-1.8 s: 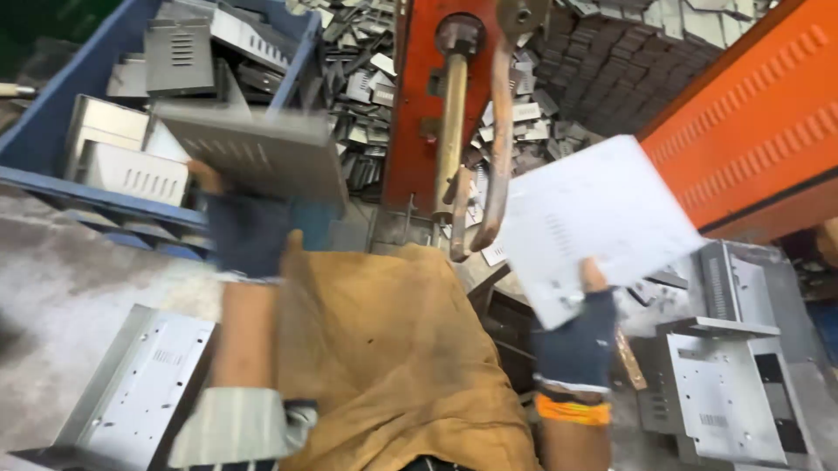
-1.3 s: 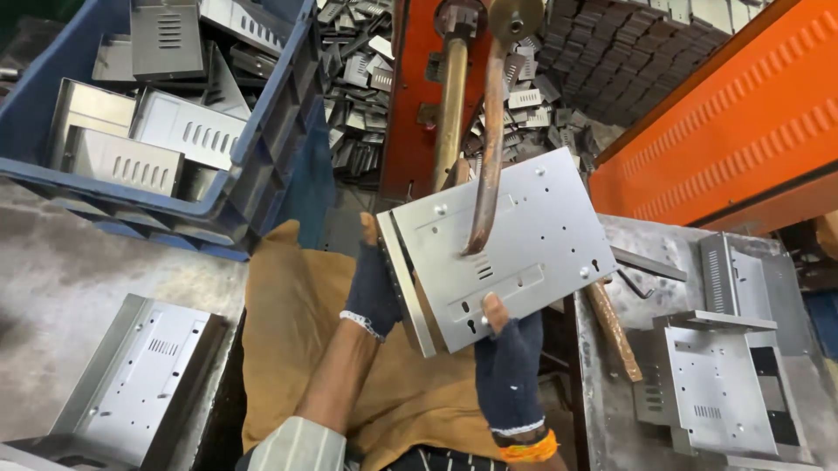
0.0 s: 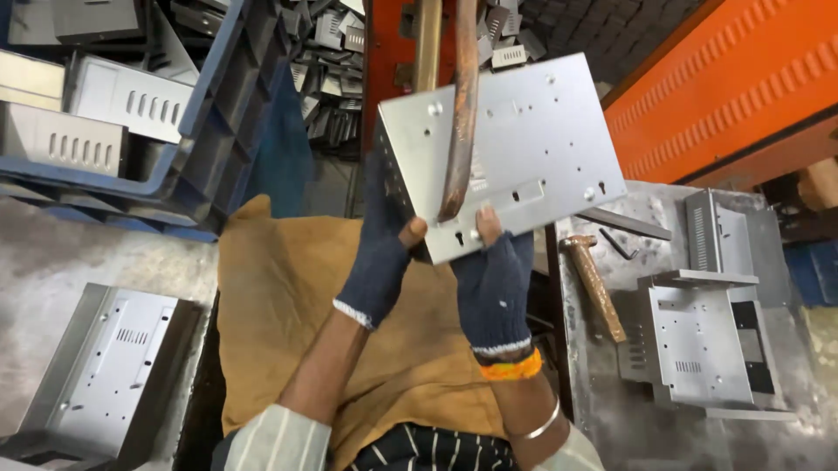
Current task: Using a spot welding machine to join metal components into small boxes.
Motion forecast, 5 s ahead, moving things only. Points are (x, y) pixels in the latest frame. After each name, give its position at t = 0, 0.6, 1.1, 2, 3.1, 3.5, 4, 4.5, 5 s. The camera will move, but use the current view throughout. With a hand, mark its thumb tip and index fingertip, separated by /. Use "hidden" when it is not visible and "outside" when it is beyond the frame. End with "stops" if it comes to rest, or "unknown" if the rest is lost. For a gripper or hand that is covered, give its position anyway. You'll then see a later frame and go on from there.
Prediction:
perforated metal box chassis: (500, 154) (502, 120) (507, 149) (515, 140) (487, 121) (454, 132) (418, 128) (479, 160) (522, 200)
louvered metal side panel: (395, 183) (400, 149) (414, 222) (477, 244) (490, 232) (446, 241) (408, 239) (428, 242) (423, 206)
left hand: (425, 221)/(380, 152) (426, 182)/(385, 127) (372, 182)/(369, 143) (415, 212)/(432, 194) (458, 233)/(424, 180) (384, 241)/(364, 187) (337, 239)/(325, 207) (400, 232)/(353, 191) (440, 228)/(411, 141)
right hand: (486, 214)/(495, 182) (487, 174)/(497, 148) (512, 212)/(516, 175) (543, 188)/(551, 151) (534, 137)/(518, 120) (503, 155)/(493, 118) (460, 157)/(456, 134) (516, 200)/(521, 168) (483, 175)/(495, 195)

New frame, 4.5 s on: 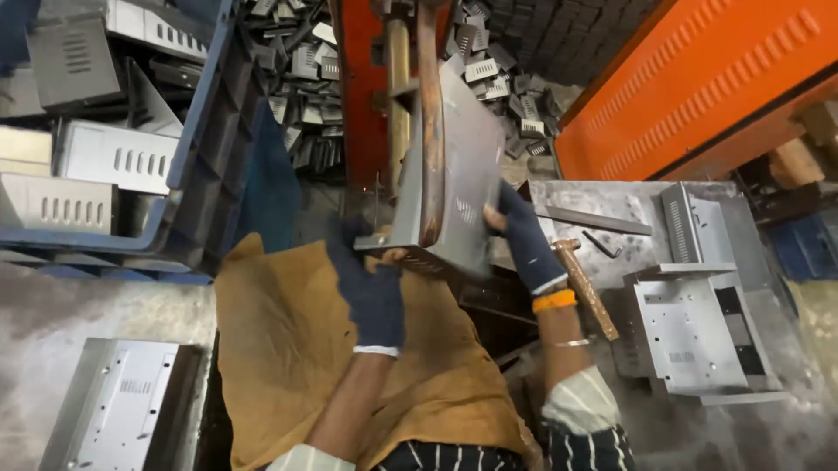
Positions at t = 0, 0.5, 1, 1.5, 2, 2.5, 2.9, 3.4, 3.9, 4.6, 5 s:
perforated metal box chassis: (452, 177) (486, 204) (484, 200) (489, 232) (414, 351) (335, 208) (335, 183) (343, 181) (371, 181) (426, 322) (727, 309)
louvered metal side panel: (412, 259) (395, 219) (389, 223) (388, 262) (455, 333) (438, 237) (435, 211) (442, 212) (466, 212) (504, 311) (708, 359)
left hand: (385, 252)/(336, 218) (420, 245)/(386, 166) (414, 260)/(394, 193) (388, 221)/(394, 185) (351, 271)/(342, 302) (391, 194)/(364, 199) (391, 192)/(368, 197) (391, 208)/(374, 203) (411, 175)/(389, 177) (444, 283)/(422, 293) (647, 379)/(660, 362)
right hand: (491, 211)/(493, 180) (455, 192)/(468, 209) (453, 210)/(477, 226) (447, 204)/(463, 214) (496, 260)/(486, 242) (419, 254)/(445, 175) (425, 255)/(445, 180) (429, 252)/(443, 186) (456, 210)/(458, 166) (495, 251)/(474, 264) (738, 327)/(731, 351)

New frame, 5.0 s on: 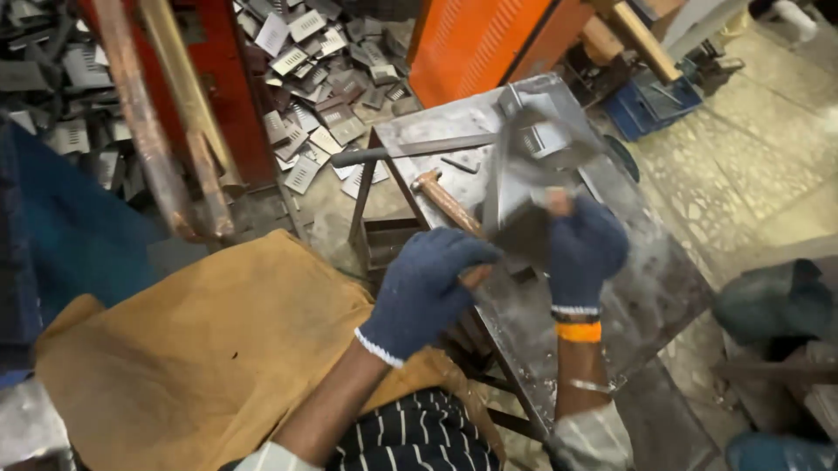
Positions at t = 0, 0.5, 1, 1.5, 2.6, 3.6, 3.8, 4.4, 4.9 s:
perforated metal box chassis: (537, 183) (556, 203) (531, 199) stops
louvered metal side panel: (524, 235) (512, 201) (492, 219) stops
perforated metal box chassis: outside outside outside outside (233, 106) (231, 206) (242, 207) (245, 206) (219, 185)
louvered metal side panel: outside outside outside outside outside (186, 283) (197, 287) (184, 273) (161, 276)
left hand: (483, 275)/(488, 255) (393, 257)/(400, 248) outside outside outside (83, 216)/(167, 199) (86, 231)/(157, 211) (82, 209)/(169, 191) (214, 290)/(124, 240)
right hand: (559, 196)/(562, 218) (515, 200)/(531, 182) (154, 421)/(121, 401) outside (272, 163)/(268, 155) (261, 262)/(265, 224) (274, 268)/(279, 227) (273, 261)/(279, 226) (283, 245)/(286, 206)

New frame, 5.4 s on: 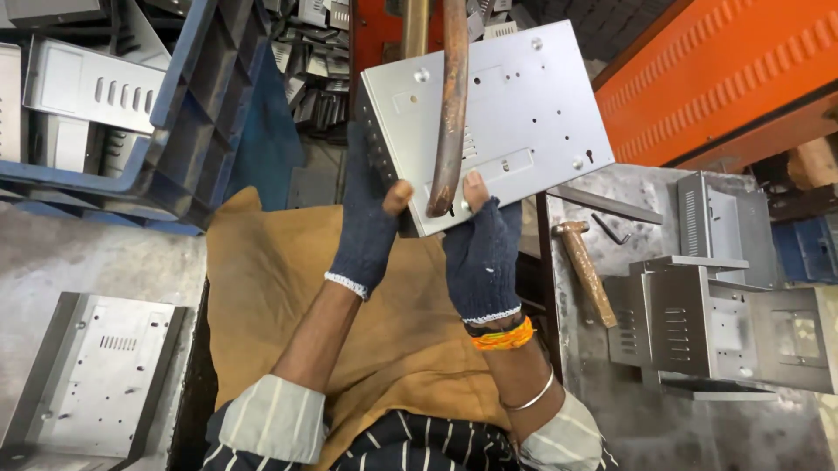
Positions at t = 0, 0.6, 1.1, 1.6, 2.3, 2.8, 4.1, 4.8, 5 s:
perforated metal box chassis: (487, 126) (493, 120) (492, 130) (494, 156) (501, 135) (486, 108) (400, 123) (448, 172) (452, 267)
louvered metal side panel: (380, 150) (390, 153) (381, 169) (441, 250) (451, 244) (476, 226) (388, 240) (394, 251) (383, 249)
left hand: (412, 182)/(357, 121) (414, 170)/(370, 111) (379, 173)/(353, 117) (384, 199)/(415, 168) (400, 209)/(416, 190) (411, 223)/(419, 181) (326, 238)/(319, 182) (376, 221)/(338, 187) (380, 201)/(360, 180)
right hand: (476, 179)/(474, 156) (479, 182)/(482, 157) (471, 210)/(498, 168) (523, 188)/(516, 162) (521, 185)/(530, 150) (534, 140)/(522, 116) (455, 149)/(452, 124) (497, 201)/(506, 170) (472, 183)/(480, 178)

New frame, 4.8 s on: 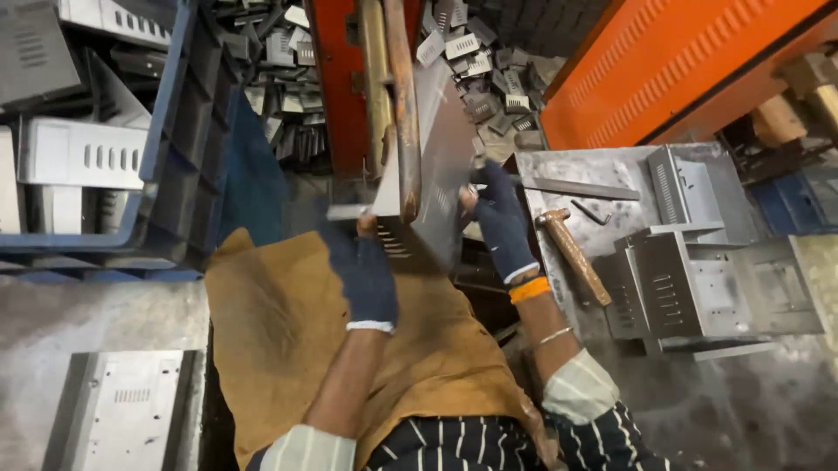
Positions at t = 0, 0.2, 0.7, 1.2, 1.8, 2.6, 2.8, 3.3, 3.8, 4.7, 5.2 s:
perforated metal box chassis: (426, 164) (442, 250) (469, 173) (458, 160) (390, 285) (314, 161) (317, 160) (334, 165) (698, 301) (630, 276) (630, 276)
louvered metal side panel: (386, 242) (375, 241) (379, 200) (368, 183) (396, 282) (426, 185) (437, 181) (439, 192) (774, 358) (674, 300) (635, 278)
left hand: (366, 217)/(326, 191) (367, 199)/(346, 184) (400, 221)/(366, 142) (387, 200)/(369, 131) (296, 270)/(321, 284) (381, 169)/(348, 175) (386, 166)/(351, 173) (389, 171)/(363, 174) (668, 347)/(669, 331) (240, 313)/(233, 291) (161, 413)/(145, 411)
right hand: (475, 184)/(479, 156) (448, 168)/(455, 164) (429, 165)/(453, 188) (423, 149)/(442, 166) (475, 256)/(460, 244) (405, 219)/(427, 157) (410, 215)/(428, 162) (452, 188)/(437, 153) (797, 281)/(749, 298) (406, 299)/(417, 300) (222, 424)/(191, 400)

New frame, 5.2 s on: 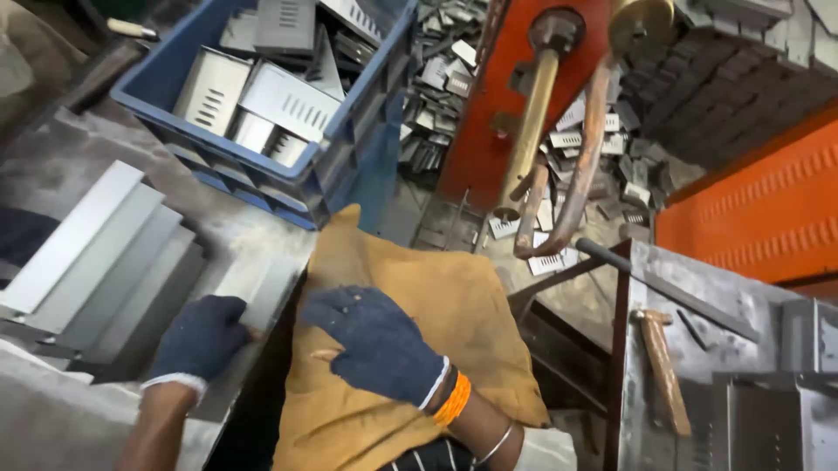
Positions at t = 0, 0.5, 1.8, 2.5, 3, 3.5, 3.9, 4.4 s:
perforated metal box chassis: (249, 314) (405, 292) (582, 210) (595, 233) (581, 242) (588, 235) (610, 189) (629, 139)
louvered metal side panel: (291, 102) (291, 102) (327, 66) (418, 244) (476, 261) (482, 249) (499, 218) (513, 174)
left hand: (249, 328)/(238, 320) (302, 145)/(296, 143) (314, 75)/(305, 57) (429, 238)/(457, 231) (455, 227)/(477, 250) (469, 236)/(484, 229) (526, 300)/(476, 185) (538, 251)/(494, 149)
right hand: (317, 358)/(306, 324) (453, 337)/(452, 299) (576, 409)/(584, 373) (558, 296)/(571, 268) (553, 305)/(560, 277) (562, 299)/(563, 271) (573, 259)/(568, 242) (589, 212)/(586, 202)

